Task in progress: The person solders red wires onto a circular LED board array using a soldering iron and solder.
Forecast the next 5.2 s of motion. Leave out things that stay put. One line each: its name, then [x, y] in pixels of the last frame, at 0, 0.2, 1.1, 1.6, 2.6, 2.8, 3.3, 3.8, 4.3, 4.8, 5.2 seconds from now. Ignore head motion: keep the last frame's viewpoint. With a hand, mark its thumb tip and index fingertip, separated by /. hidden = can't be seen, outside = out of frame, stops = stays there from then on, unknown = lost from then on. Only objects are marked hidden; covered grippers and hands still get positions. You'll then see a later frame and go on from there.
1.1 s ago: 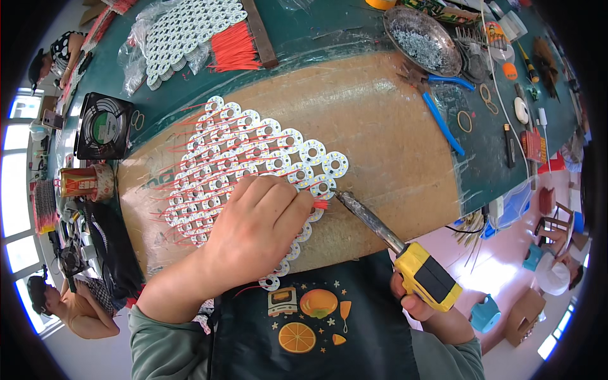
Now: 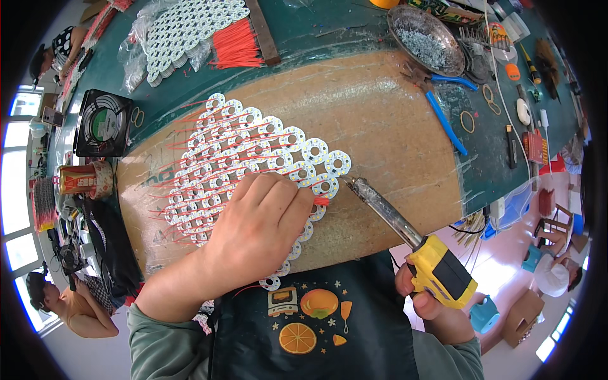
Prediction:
yellow soldering gun: [430, 260] [438, 252] [421, 217] [424, 217] [423, 232] [422, 230] [433, 233] [434, 238] [430, 237] [437, 241] [435, 246]
small bunch of red wires: [320, 201] [315, 194] [313, 155] [313, 154] [316, 165] [317, 166] [314, 168] [334, 167] [334, 165] [334, 165] [337, 174]
left hand: [287, 217]/[307, 196] [285, 202]/[303, 184] [285, 175]/[302, 151] [286, 173]/[302, 151] [289, 182]/[307, 163] [289, 182]/[306, 162] [286, 179]/[304, 159] [304, 184]/[328, 167] [306, 182]/[327, 164] [308, 181]/[327, 164] [309, 188]/[330, 174]
right hand: [408, 299]/[407, 287] [415, 293]/[412, 279] [398, 270]/[399, 230] [401, 271]/[400, 224] [399, 272]/[394, 254] [398, 272]/[394, 255] [403, 285]/[406, 236] [408, 275]/[405, 264] [406, 275]/[403, 254] [408, 280]/[409, 280] [405, 282]/[407, 282]

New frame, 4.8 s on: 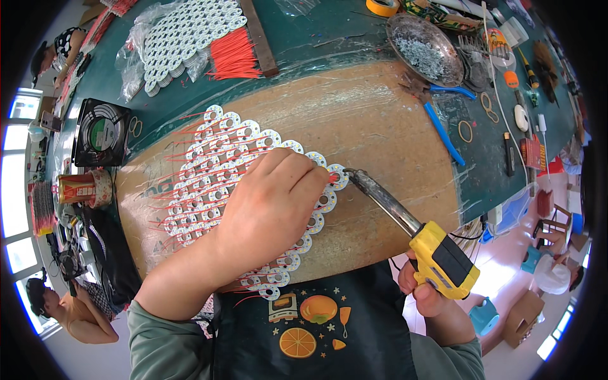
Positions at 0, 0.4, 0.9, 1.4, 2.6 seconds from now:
yellow soldering gun: [434, 249] [432, 255] [429, 257] [428, 256] [457, 180]
left hand: [307, 194]/[325, 176] [308, 200]/[329, 187] [309, 200]/[327, 188] [310, 200]/[328, 188] [227, 81]/[230, 66]
right hand: [405, 288]/[407, 288] [403, 290]/[405, 289] [404, 290]/[402, 283] [403, 291]/[402, 284] [438, 231]/[422, 178]

